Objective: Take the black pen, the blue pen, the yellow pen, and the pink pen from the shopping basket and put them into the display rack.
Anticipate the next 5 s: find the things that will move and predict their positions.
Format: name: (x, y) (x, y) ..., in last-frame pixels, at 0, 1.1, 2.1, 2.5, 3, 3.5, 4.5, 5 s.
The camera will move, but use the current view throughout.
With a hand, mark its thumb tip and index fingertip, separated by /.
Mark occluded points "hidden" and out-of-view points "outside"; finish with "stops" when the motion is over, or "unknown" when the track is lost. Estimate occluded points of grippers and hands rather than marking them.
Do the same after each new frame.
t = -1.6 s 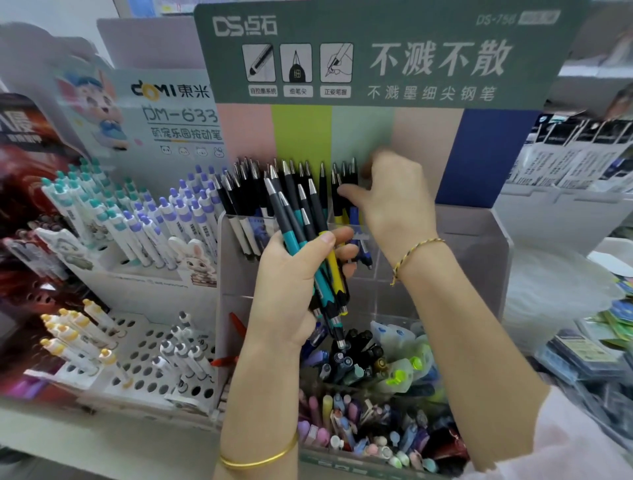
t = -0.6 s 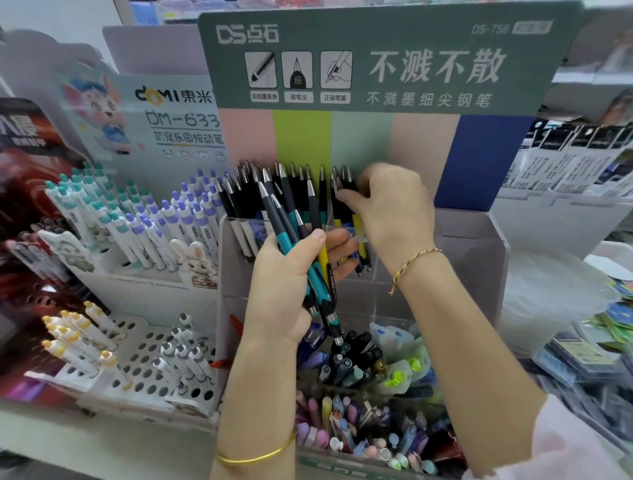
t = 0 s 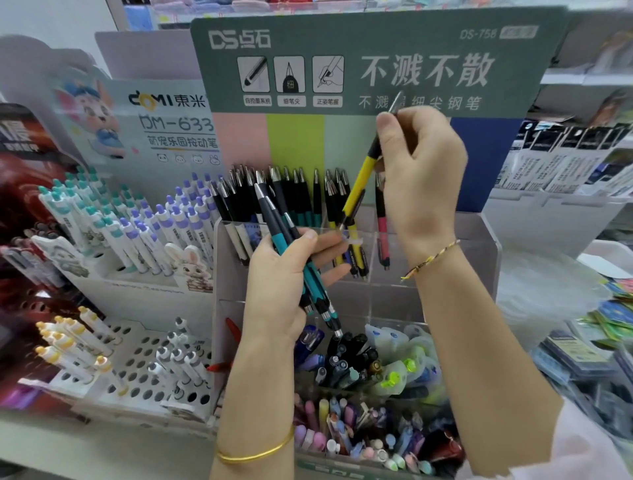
bunch of teal and yellow pens: (294, 252) (294, 255) (258, 254) (258, 263) (260, 256) (247, 254) (244, 250) hidden
yellow and black pen: (366, 170) (358, 223) hidden hidden hidden hidden hidden hidden
teal and black pen: (309, 272) (344, 213) hidden hidden hidden hidden hidden hidden
teal and black pen: hidden hidden (279, 226) (304, 206) hidden hidden hidden hidden
teal and black pen: hidden hidden hidden (273, 260) (271, 232) (310, 195) hidden hidden
teal and black pen: hidden hidden hidden hidden hidden (256, 238) (312, 161) (313, 232)
teal and black pen: hidden hidden hidden hidden hidden (242, 254) (244, 250) (269, 249)
left hand: (314, 230)/(314, 230) (314, 230)/(318, 223) (285, 237)/(298, 225) (273, 237)/(289, 224) (291, 241)/(304, 227) (274, 240)/(281, 231) (262, 228)/(274, 232) (261, 238)/(267, 232)
right hand: (385, 111)/(379, 130) (355, 146)/(354, 159) (262, 175)/(286, 194) (289, 167)/(302, 154) (269, 185)/(278, 198) (297, 141)/(307, 146) (313, 126)/(315, 126) (288, 179)/(312, 172)

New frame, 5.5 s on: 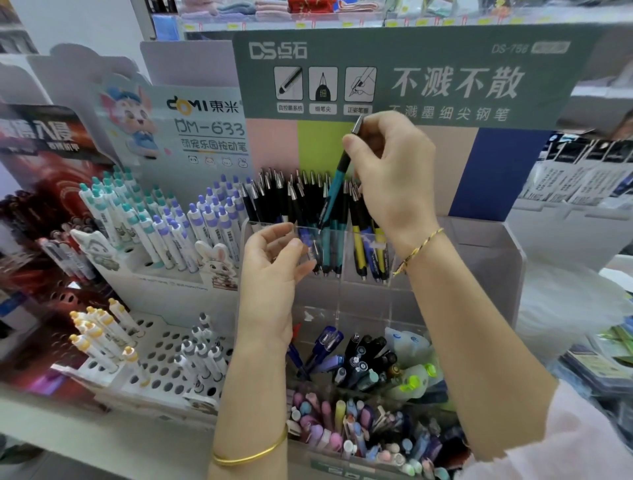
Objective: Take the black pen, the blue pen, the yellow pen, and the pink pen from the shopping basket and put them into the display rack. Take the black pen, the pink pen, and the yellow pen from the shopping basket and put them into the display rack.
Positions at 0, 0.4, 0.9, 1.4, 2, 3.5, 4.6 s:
teal and black pen: (339, 178) (324, 213) hidden hidden hidden hidden hidden
bunch of mostly pink pens: hidden hidden hidden outside outside outside (188, 478)
left hand: (296, 238)/(294, 223) (293, 246)/(291, 227) (255, 286)/(253, 268) outside outside outside (238, 454)/(256, 414)
right hand: (348, 132)/(350, 132) (323, 161)/(328, 168) (285, 249)/(306, 245) outside outside outside (224, 368)/(234, 389)

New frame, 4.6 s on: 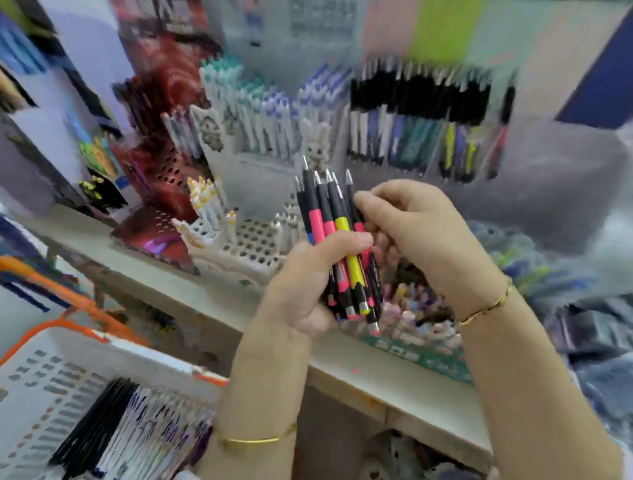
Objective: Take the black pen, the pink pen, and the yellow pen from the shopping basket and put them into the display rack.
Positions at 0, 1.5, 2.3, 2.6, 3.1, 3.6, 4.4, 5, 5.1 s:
bunch of mostly pink pens: (336, 247) (495, 143) (498, 142) (498, 143) (497, 145) (490, 145) (465, 131) (439, 134) (435, 137)
pink and black pen: hidden (515, 131) (569, 79) (535, 144) (564, 122) (564, 122) hidden hidden hidden
pink and black pen: hidden hidden (518, 165) (519, 163) (522, 152) (577, 72) hidden hidden hidden
yellow and black pen: (349, 252) (508, 147) (508, 149) (510, 149) (513, 150) (504, 154) (479, 145) (482, 100) (471, 123)
blue and black pen: (310, 238) (474, 134) (471, 135) (472, 135) (472, 138) (463, 143) (437, 134) hidden hidden
left hand: (365, 250)/(369, 239) (541, 145)/(544, 140) (545, 140)/(529, 129) (538, 140)/(535, 129) (539, 144)/(543, 134) (527, 147)/(519, 139) (505, 141)/(493, 134) (460, 149)/(457, 136) (453, 152)/(457, 139)
right hand: (350, 197)/(352, 219) (513, 87)/(515, 130) (591, 36)/(591, 49) (535, 99)/(548, 112) (526, 83)/(522, 111) (607, 7)/(605, 29) (462, 104)/(468, 115) (485, 62)/(496, 74) (469, 81)/(483, 90)

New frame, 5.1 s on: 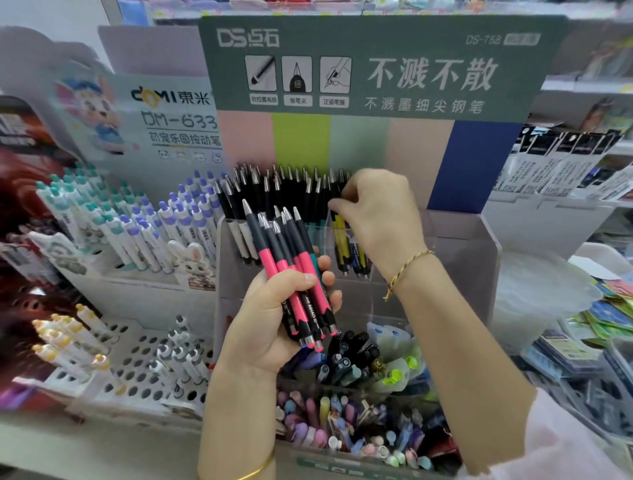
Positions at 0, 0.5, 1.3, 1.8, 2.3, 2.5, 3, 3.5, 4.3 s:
bunch of mostly pink pens: (292, 277) (297, 278) (259, 288) (277, 288) (337, 271) (345, 271) (356, 279) (351, 278) (363, 272)
teal and black pen: (313, 262) (325, 265) (313, 195) (313, 221) hidden hidden hidden hidden hidden
pink and black pen: hidden hidden hidden (295, 277) (379, 226) (439, 165) (403, 233) hidden hidden
pink and black pen: hidden hidden hidden hidden hidden hidden (384, 280) (435, 178) hidden
pink and black pen: hidden hidden hidden hidden hidden hidden hidden (368, 290) (387, 280)
blue and black pen: hidden hidden hidden hidden (306, 264) (314, 265) (330, 271) (329, 270) (343, 266)
left hand: (320, 280)/(327, 256) (333, 280)/(338, 255) (296, 283)/(284, 261) (309, 287)/(337, 244) (364, 269)/(378, 255) (362, 273)/(383, 255) (379, 273)/(398, 270) (374, 274)/(388, 263) (391, 269)/(407, 255)
right hand: (330, 191)/(347, 196) (325, 204)/(329, 220) (310, 149)/(315, 156) (309, 170)/(319, 185) (393, 175)/(392, 183) (479, 101)/(480, 108) (396, 190)/(417, 195) (462, 128)/(458, 135) (373, 222)/(384, 237)

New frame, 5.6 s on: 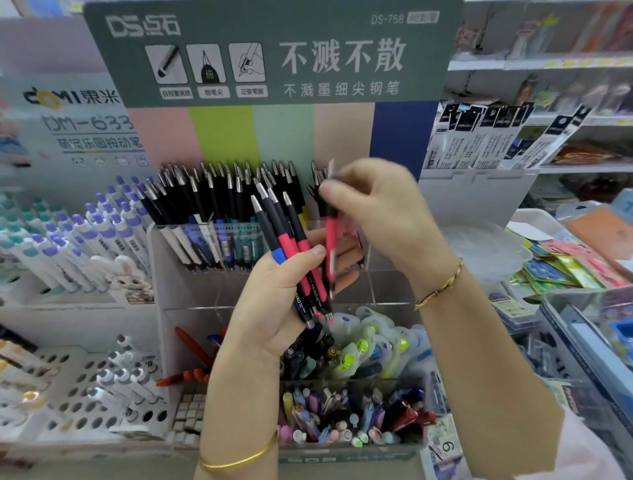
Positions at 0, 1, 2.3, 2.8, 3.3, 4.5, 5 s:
bunch of mostly pink pens: (293, 255) (298, 257) (296, 262) (293, 268) hidden hidden hidden
pink and black pen: (307, 255) (322, 252) hidden hidden hidden hidden hidden
pink and black pen: hidden (306, 252) (327, 204) (331, 219) hidden hidden hidden
pink and black pen: (291, 249) (294, 253) (301, 249) (293, 253) (321, 202) hidden hidden
blue and black pen: (279, 256) (284, 261) (286, 262) (281, 277) (286, 272) (279, 256) (272, 201)
left hand: (326, 250)/(339, 234) (330, 251)/(348, 235) (322, 246)/(341, 233) (298, 240)/(324, 230) (308, 240)/(331, 238) (301, 261)/(299, 248) (264, 261)/(259, 242)
right hand: (319, 187)/(323, 195) (301, 211)/(314, 228) (321, 162)/(324, 172) (321, 184)/(344, 178) (322, 156)/(324, 165) (263, 230)/(276, 233) (259, 163)/(280, 172)

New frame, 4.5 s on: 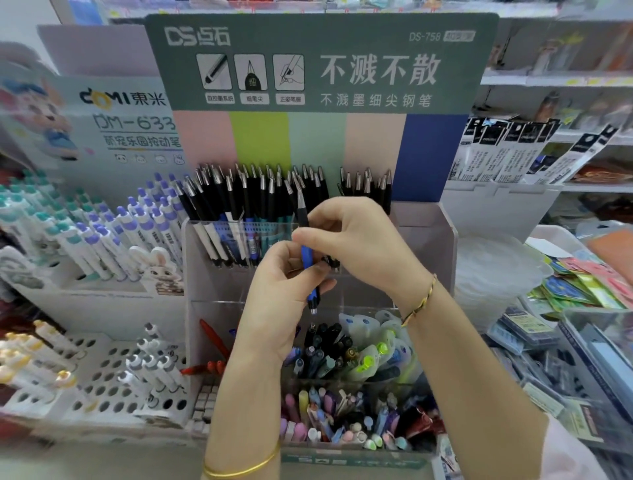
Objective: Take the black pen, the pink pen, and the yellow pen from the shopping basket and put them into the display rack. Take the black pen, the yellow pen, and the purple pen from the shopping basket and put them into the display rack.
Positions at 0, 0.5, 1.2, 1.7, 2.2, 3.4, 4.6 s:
blue and black pen: (308, 255) (302, 203) (298, 241) hidden hidden hidden hidden
left hand: (326, 262)/(324, 250) (290, 260)/(287, 241) (210, 330)/(208, 311) outside outside outside outside
right hand: (293, 230)/(304, 234) (292, 166)/(310, 175) (203, 298)/(220, 297) outside outside outside outside

